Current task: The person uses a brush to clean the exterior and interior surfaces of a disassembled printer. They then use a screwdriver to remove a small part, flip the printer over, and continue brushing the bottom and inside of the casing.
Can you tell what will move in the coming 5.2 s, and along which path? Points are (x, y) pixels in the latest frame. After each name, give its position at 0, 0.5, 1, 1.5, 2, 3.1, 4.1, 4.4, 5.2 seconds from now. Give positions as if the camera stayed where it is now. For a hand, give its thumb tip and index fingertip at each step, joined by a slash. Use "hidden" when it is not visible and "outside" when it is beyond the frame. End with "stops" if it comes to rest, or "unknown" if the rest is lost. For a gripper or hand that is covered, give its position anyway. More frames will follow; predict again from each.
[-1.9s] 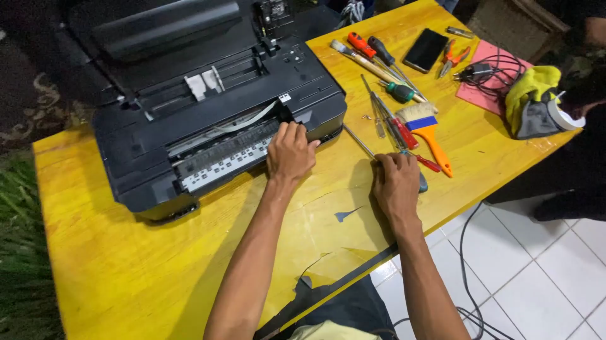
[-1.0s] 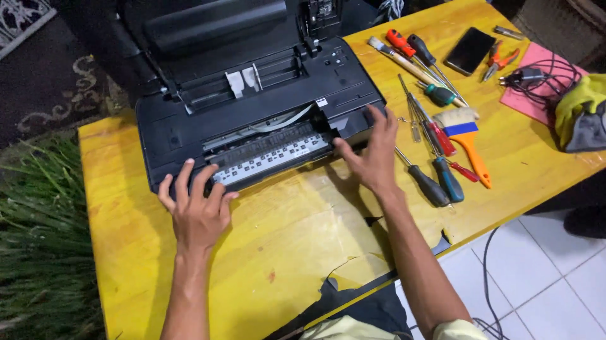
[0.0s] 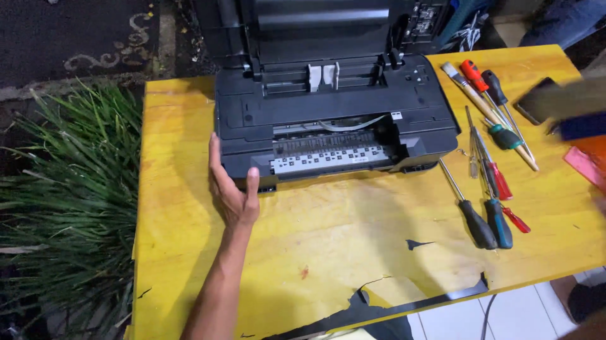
wide orange-handled paintbrush: (585, 137) (300, 152) (291, 149) (302, 143) (307, 158) (210, 54) outside (203, 29) (227, 48)
right hand: (570, 208)/(584, 199) (303, 172)/(293, 164) (290, 183)/(290, 160) (305, 156)/(308, 156) (307, 170)/(305, 165) (229, 78)/(222, 51) (226, 17)/outside (218, 65)/(218, 57) (262, 82)/(242, 76)

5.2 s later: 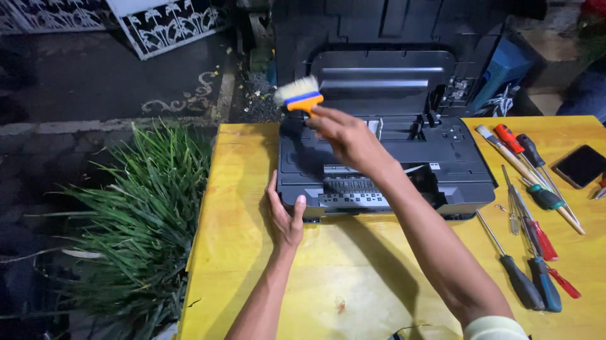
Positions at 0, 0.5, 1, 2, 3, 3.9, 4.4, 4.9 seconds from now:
black inkjet printer: (383, 144) (387, 143) (385, 145) (372, 137) (373, 136) (372, 143) (377, 142) (386, 145)
wide orange-handled paintbrush: (304, 103) (319, 100) (354, 70) (476, 38) (383, 41) (430, 78) (285, 139) (284, 127)
left hand: (301, 201)/(274, 173) (300, 199)/(273, 173) (280, 113)/(249, 101) (270, 81)/(278, 92) (266, 87)/(271, 90) (273, 85)/(271, 85) (273, 82)/(272, 87) (255, 70)/(269, 86)
right hand: (321, 129)/(307, 124) (331, 124)/(320, 116) (358, 100)/(350, 88) (469, 81)/(469, 59) (377, 87)/(391, 68) (434, 107)/(444, 95) (301, 154)/(296, 150) (313, 123)/(301, 117)

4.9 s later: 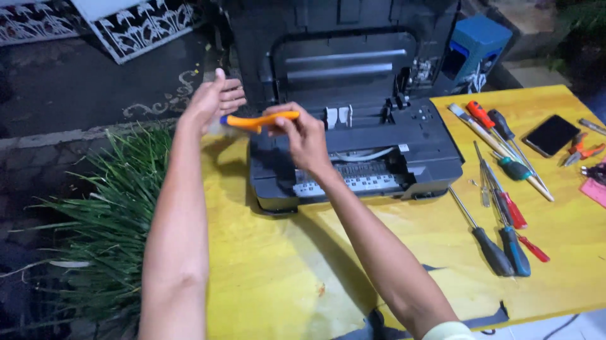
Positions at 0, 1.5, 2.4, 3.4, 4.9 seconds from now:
wide orange-handled paintbrush: (248, 123) (386, 86) (392, 83) (425, 131) (332, 103)
left hand: (220, 67)/(238, 82) (264, 125)/(246, 117) (267, 114)/(259, 105) (298, 126)/(280, 92) (259, 123)/(245, 124)
right hand: (276, 116)/(265, 112) (412, 71)/(407, 70) (425, 63)/(418, 63) (387, 110)/(400, 92) (338, 86)/(338, 78)

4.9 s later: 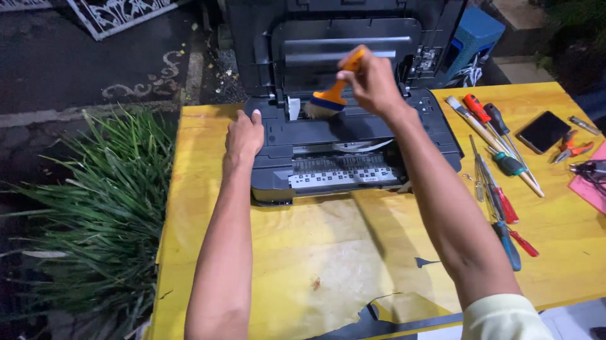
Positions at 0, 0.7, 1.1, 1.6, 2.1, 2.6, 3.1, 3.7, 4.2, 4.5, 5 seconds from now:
wide orange-handled paintbrush: (333, 93) (324, 100) (349, 87) (310, 87) (232, 128) (237, 126) (254, 108) (265, 132) (249, 155) (250, 177) (444, 106)
left hand: (254, 111)/(238, 111) (243, 108)/(246, 121) (244, 109)/(246, 121) (233, 136)/(245, 125) (248, 154)/(249, 146) (245, 144)/(251, 143) (251, 152)/(247, 143) (251, 154)/(250, 140) (244, 156)/(244, 148) (262, 176)/(259, 160) (241, 147)/(246, 135)
right hand: (340, 75)/(341, 67) (328, 82)/(335, 64) (370, 63)/(377, 45) (332, 61)/(343, 49) (235, 94)/(234, 84) (252, 96)/(253, 92) (264, 86)/(277, 81) (262, 137)/(262, 123) (237, 160)/(236, 146) (268, 138)/(267, 141) (434, 110)/(442, 110)

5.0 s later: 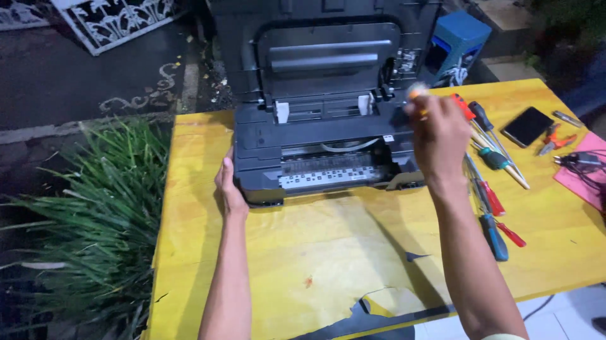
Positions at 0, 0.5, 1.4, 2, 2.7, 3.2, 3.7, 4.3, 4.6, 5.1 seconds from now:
black inkjet printer: (333, 123) (334, 122) (312, 128) (288, 152) (301, 146) (300, 128) stops
wide orange-handled paintbrush: (418, 99) (434, 98) (504, 128) (422, 155) (435, 160) (406, 124) (419, 136) (407, 136) (380, 129) (379, 134)
left hand: (227, 147)/(234, 137) (252, 165)/(233, 150) (233, 169)/(233, 137) (199, 158)/(212, 122) (374, 244)/(354, 199) (374, 207)/(357, 172) (376, 206)/(355, 172) (372, 202)/(354, 163) stops
right hand: (409, 104)/(417, 103) (449, 98)/(443, 93) (579, 117)/(553, 118) (448, 187)/(436, 179) (465, 156)/(454, 153) (422, 124)/(417, 123) (414, 130)/(420, 129) (417, 129)/(413, 129) (384, 118)/(386, 117) (385, 120)/(384, 124)

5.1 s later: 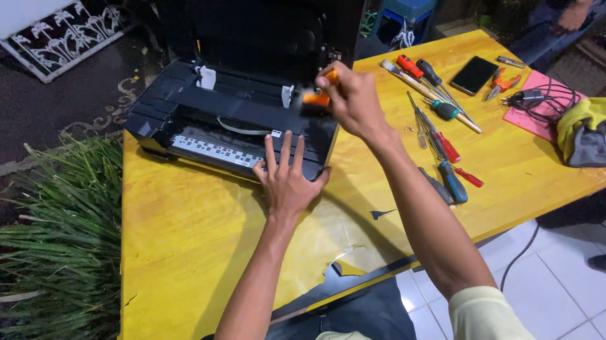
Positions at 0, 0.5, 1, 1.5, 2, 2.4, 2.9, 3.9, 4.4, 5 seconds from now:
black inkjet printer: (239, 106) (235, 104) (238, 107) (250, 103) (253, 102) (258, 103) (267, 118) (248, 124) (257, 111) (257, 110)
wide orange-handled paintbrush: (317, 95) (300, 118) (317, 140) (321, 118) (309, 111) (341, 95) (361, 104) (336, 195) (355, 134) (344, 76)
left hand: (332, 169)/(303, 134) (324, 172)/(268, 137) (304, 190)/(254, 149) (352, 158)/(303, 128) (172, 147)/(125, 135) (176, 149)/(162, 153) (213, 181)/(193, 162) (161, 141)/(169, 151) (226, 174)/(229, 185) (234, 169)/(236, 176)
right hand: (320, 80)/(321, 85) (309, 89)/(307, 93) (323, 115)/(327, 123) (335, 103)/(325, 105) (322, 116)/(316, 113) (344, 100)/(340, 94) (427, 91)/(415, 93) (314, 150)/(316, 160) (326, 101)/(332, 107) (329, 33)/(326, 36)

